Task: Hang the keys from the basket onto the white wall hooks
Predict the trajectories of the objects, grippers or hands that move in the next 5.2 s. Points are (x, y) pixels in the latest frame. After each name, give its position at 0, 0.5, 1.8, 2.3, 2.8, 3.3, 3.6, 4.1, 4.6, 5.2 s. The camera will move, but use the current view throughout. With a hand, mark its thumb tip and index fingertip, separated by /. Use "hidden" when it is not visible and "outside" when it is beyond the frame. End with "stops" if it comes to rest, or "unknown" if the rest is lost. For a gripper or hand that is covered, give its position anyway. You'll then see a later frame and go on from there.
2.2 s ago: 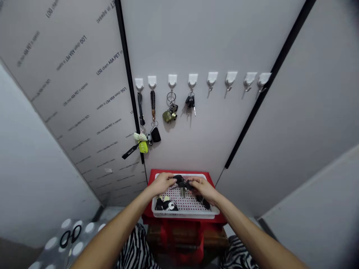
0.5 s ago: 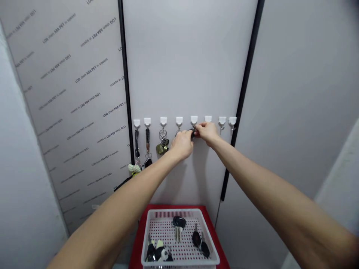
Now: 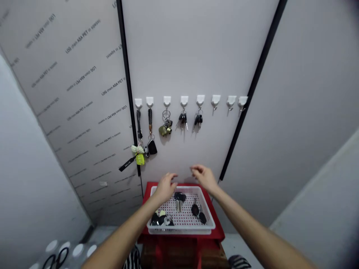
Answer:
bunch of long black-headed keys: (179, 198) (177, 201) (179, 206) (183, 197) (185, 190) (203, 140) (217, 111) (215, 119) stops
black key on metal clasp: (168, 221) (168, 221) (168, 221) (168, 221) (168, 221) (168, 221) (168, 221) (168, 221) (171, 220) (180, 197)
left hand: (176, 183)/(179, 176) (172, 206)/(174, 196) (176, 205)/(182, 202) (178, 202)/(181, 193) (183, 195)/(184, 184) (201, 147)/(203, 136) (214, 122)/(215, 112) (190, 176)/(193, 165) (166, 219)/(171, 216) (180, 197)/(181, 197)
right hand: (193, 168)/(190, 167) (178, 204)/(176, 199) (180, 201)/(177, 201) (185, 191)/(186, 192) (186, 184)/(189, 186) (208, 132)/(209, 135) (221, 104)/(222, 107) (213, 148)/(210, 145) (196, 211)/(192, 208) (183, 200)/(178, 195)

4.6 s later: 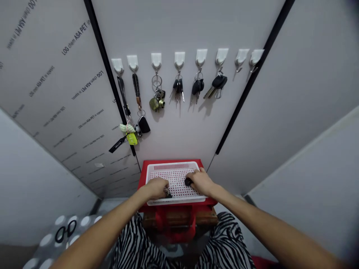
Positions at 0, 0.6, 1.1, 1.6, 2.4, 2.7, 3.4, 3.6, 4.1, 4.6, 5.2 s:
black key on metal clasp: (168, 193) (176, 173) (185, 164) (196, 151) (240, 81) (231, 92) stops
pair of black oval-headed keys: (189, 182) (189, 182) (189, 182) (189, 182) (189, 182) (189, 182) (190, 182) (189, 183) (197, 179) (270, 83) (255, 80)
left hand: (163, 193)/(168, 190) (176, 172)/(177, 173) (179, 159)/(181, 157) (191, 138)/(193, 138) (224, 109)/(226, 106) (198, 138)/(200, 136) (186, 188)/(188, 181) (184, 187)/(189, 183) (193, 176)/(196, 176) (243, 108)/(246, 100) (225, 117)/(226, 112)
right hand: (192, 183)/(188, 180) (179, 175)/(174, 171) (187, 159)/(187, 162) (198, 141)/(196, 147) (248, 61)/(249, 66) (246, 81)/(242, 80) (193, 183)/(190, 181) (190, 187)/(191, 188) (197, 172)/(196, 177) (260, 79)/(256, 84) (257, 76)/(254, 85)

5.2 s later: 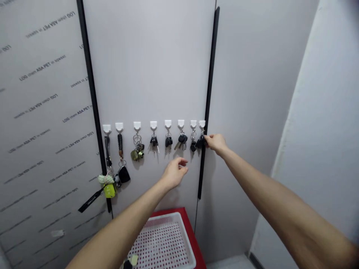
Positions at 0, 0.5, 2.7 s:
keychain with lime tag and pale green charm: (108, 184) (108, 184) (146, 233)
black car fob with braided strap: (123, 173) (123, 173) (152, 242)
left hand: (187, 169)/(188, 164) (144, 200)/(140, 182) (149, 209)/(150, 198)

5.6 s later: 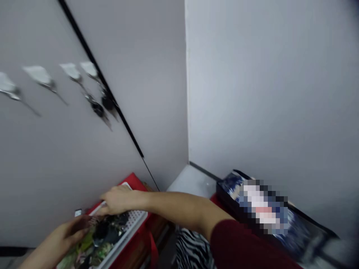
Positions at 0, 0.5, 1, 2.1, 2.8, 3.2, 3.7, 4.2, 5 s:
keychain with lime tag and pale green charm: (83, 247) (83, 247) (83, 247) (83, 247) (83, 247) (81, 247) (85, 241) (77, 246) (97, 222)
black key on metal clasp: (97, 108) (99, 106) (69, 62) hidden hidden hidden hidden hidden hidden
pair of black oval-headed keys: (108, 102) (109, 97) (88, 66) hidden hidden hidden hidden hidden hidden
left hand: (93, 225)/(93, 223) (112, 226)/(116, 219) (106, 238)/(109, 235) outside (9, 234)/(34, 240) outside/(63, 251) (81, 244)/(77, 242) (56, 262)/(58, 249) (67, 256)/(77, 252)
right hand: (96, 214)/(104, 209) (86, 109)/(91, 95) (53, 50)/(54, 57) (32, 167)/(46, 199) (25, 226)/(50, 238) (91, 248)/(84, 234) (91, 240)/(88, 241) (85, 239)/(83, 228) (92, 218)/(93, 215)

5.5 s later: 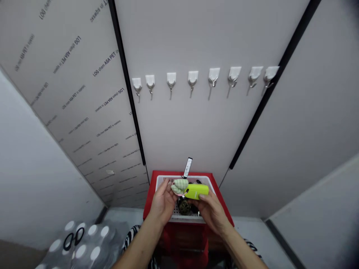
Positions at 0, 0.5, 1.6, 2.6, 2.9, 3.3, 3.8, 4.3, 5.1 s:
keychain with lime tag and pale green charm: (188, 190) (188, 209) (172, 203) (168, 180) (148, 148) (146, 142) (148, 142) (144, 141) (144, 141)
black car fob with braided strap: hidden hidden hidden hidden hidden hidden hidden (185, 195) (185, 186)
left hand: (168, 178)/(171, 180) (184, 201)/(182, 192) (176, 180)/(178, 178) (166, 159)/(171, 156) (143, 120)/(145, 121) (136, 113)/(138, 117) (141, 126)/(141, 123) (170, 199)/(177, 189) (169, 182)/(170, 182)
right hand: (200, 195)/(194, 186) (189, 195)/(181, 192) (173, 166)/(172, 159) (158, 147)/(160, 148) (132, 104)/(139, 107) (123, 98)/(132, 103) (137, 115)/(143, 114) (184, 202)/(180, 193) (182, 190)/(178, 184)

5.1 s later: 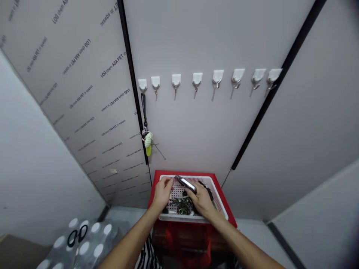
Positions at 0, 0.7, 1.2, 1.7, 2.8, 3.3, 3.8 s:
black car fob with braided strap: (188, 185) (186, 187) (189, 189) (179, 183) (159, 134) stops
key ring with olive and brass charms: (182, 205) (182, 205) (182, 205) (182, 205) (182, 205) (186, 204) (180, 198)
left hand: (173, 181)/(174, 181) (176, 180)/(175, 173) (185, 176)/(189, 174) (176, 153)/(180, 154) (172, 164)/(175, 157) (182, 203)/(184, 201) (180, 188)/(178, 187)
right hand: (185, 189)/(182, 183) (188, 191)/(183, 182) (189, 177)/(185, 168) (172, 145)/(169, 142) (179, 149)/(176, 147) (194, 201)/(187, 192) (189, 197)/(183, 189)

